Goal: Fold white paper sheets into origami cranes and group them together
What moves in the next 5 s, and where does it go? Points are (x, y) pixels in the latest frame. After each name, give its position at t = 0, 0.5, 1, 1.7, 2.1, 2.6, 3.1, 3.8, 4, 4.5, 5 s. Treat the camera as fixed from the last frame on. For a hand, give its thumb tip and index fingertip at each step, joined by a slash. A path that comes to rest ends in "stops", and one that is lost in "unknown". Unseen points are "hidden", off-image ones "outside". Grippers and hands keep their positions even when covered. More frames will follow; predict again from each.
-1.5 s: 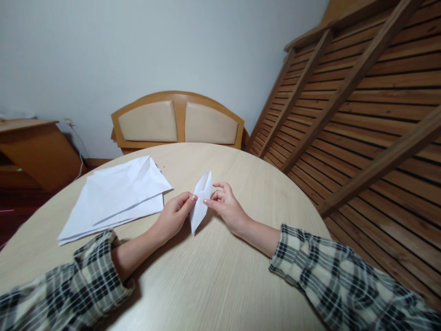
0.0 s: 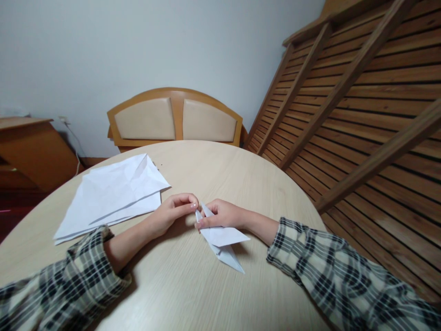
white origami crane: (218, 236) (219, 229) (219, 229) (217, 230) (215, 230) (217, 230) (213, 225) (214, 221) (213, 221) (212, 221) (210, 229)
left hand: (199, 204)/(197, 212) (196, 194)/(193, 197) (198, 200)/(199, 201) (198, 200)/(198, 201) (196, 199)/(197, 196) (199, 203)/(198, 203) (195, 199)/(194, 202) (195, 198)/(197, 201) (197, 199)/(196, 202) (201, 203)/(195, 214) (200, 202)/(195, 215)
right hand: (193, 231)/(201, 228) (194, 220)/(201, 223) (194, 219)/(201, 220) (194, 218)/(198, 220) (194, 216)/(200, 219) (194, 217)/(202, 219) (194, 202)/(200, 211) (197, 195)/(204, 204) (198, 194)/(205, 203) (198, 193)/(205, 200) (198, 194)/(205, 207)

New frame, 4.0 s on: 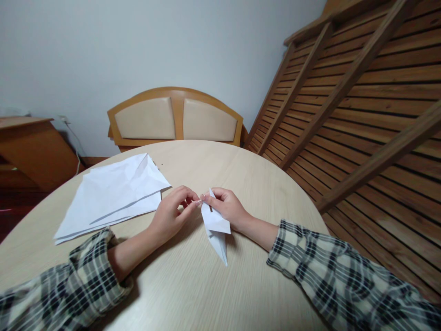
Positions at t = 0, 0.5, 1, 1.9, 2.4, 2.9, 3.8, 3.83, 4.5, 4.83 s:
white origami crane: (215, 223) (213, 224) (212, 231) (209, 195) (202, 198) (202, 198) (207, 195) stops
left hand: (198, 201)/(198, 204) (202, 206)/(196, 216) (201, 204)/(197, 217) (194, 195)/(190, 213) (203, 201)/(202, 208) (198, 199)/(199, 207) stops
right hand: (199, 196)/(207, 205) (200, 195)/(207, 202) (200, 196)/(207, 209) (213, 185)/(215, 190) (211, 187)/(213, 192) (211, 181)/(209, 195) (209, 185)/(207, 194) (209, 184)/(207, 193) (216, 178)/(213, 189) (217, 177)/(215, 189)

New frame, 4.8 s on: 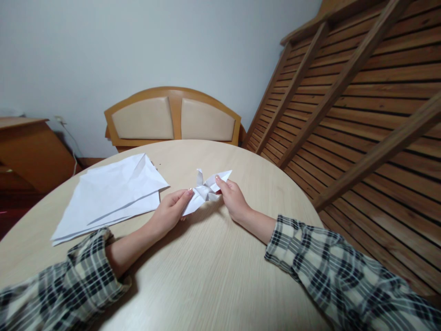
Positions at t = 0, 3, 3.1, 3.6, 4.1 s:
white origami crane: (206, 191) (242, 165) stops
creased white paper sheet: (127, 186) (128, 185) (133, 185) (172, 190) (179, 176)
right hand: (214, 176)/(212, 187) (171, 185)/(169, 188) (180, 182)/(176, 183) (217, 182)/(212, 181) (224, 187)/(214, 180)

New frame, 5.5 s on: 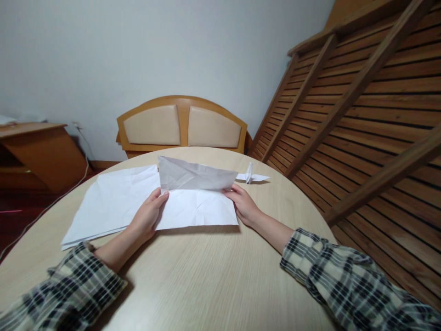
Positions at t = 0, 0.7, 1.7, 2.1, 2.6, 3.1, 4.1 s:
creased white paper sheet: (197, 191) (185, 194) (194, 213) (194, 218) (193, 231) (191, 213) (177, 193)
left hand: (172, 194)/(172, 191) (179, 190)/(184, 191) (194, 209)/(195, 205) (194, 209)/(195, 214) (195, 218)/(199, 223) (180, 196)/(184, 197) (185, 203)/(190, 205)
right hand: (221, 193)/(220, 188) (215, 204)/(206, 197) (204, 206)/(206, 215) (203, 216)/(199, 213) (217, 193)/(215, 204) (225, 187)/(228, 190) (217, 205)/(214, 179)

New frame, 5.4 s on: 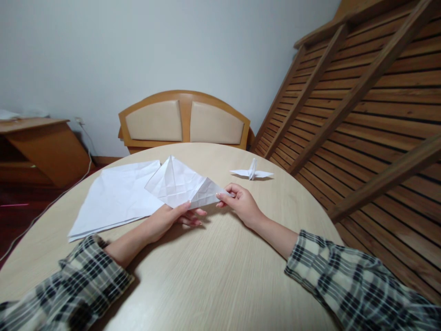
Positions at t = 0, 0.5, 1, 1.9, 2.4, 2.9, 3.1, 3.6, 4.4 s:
creased white paper sheet: (183, 188) (183, 186) (182, 185) (206, 197) (210, 194) (198, 193) (186, 188) (194, 193) (195, 185)
left hand: (194, 202)/(203, 213) (193, 199)/(199, 214) (192, 196)/(173, 220) (196, 202)/(192, 218) (188, 202)/(188, 195) (185, 198)/(193, 197) (180, 191)/(182, 193) (188, 193)/(191, 193) (192, 194)/(201, 198)
right hand: (216, 195)/(223, 197) (214, 201)/(218, 189) (217, 194)/(215, 201) (215, 197)/(219, 204) (218, 194)/(221, 200) (219, 190)/(219, 198) (217, 199)/(220, 188) (218, 209)/(202, 197) (216, 195)/(214, 201)

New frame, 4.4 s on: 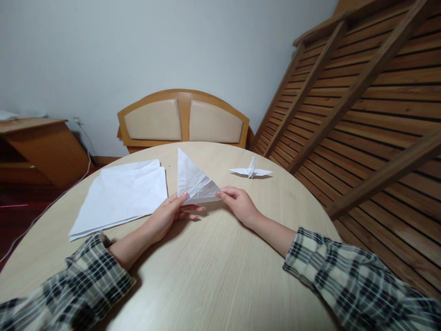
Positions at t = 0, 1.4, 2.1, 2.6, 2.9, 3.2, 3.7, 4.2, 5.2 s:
creased white paper sheet: (194, 183) (206, 200) (193, 183) (206, 204) (207, 206) (207, 206) (208, 206) (216, 200) (202, 207)
left hand: (192, 192)/(200, 196) (201, 204)/(194, 217) (183, 188)/(181, 197) (191, 194)/(187, 210) (192, 195)/(187, 213) (192, 195)/(188, 213) (193, 197)/(188, 208) (206, 209)/(199, 186) (195, 206)/(200, 190)
right hand: (215, 193)/(213, 199) (209, 198)/(214, 204) (207, 207)/(214, 206) (220, 190)/(214, 201) (216, 196)/(210, 198) (216, 196)/(214, 201) (212, 210)/(208, 200) (213, 205)/(205, 198) (215, 208)/(207, 183)

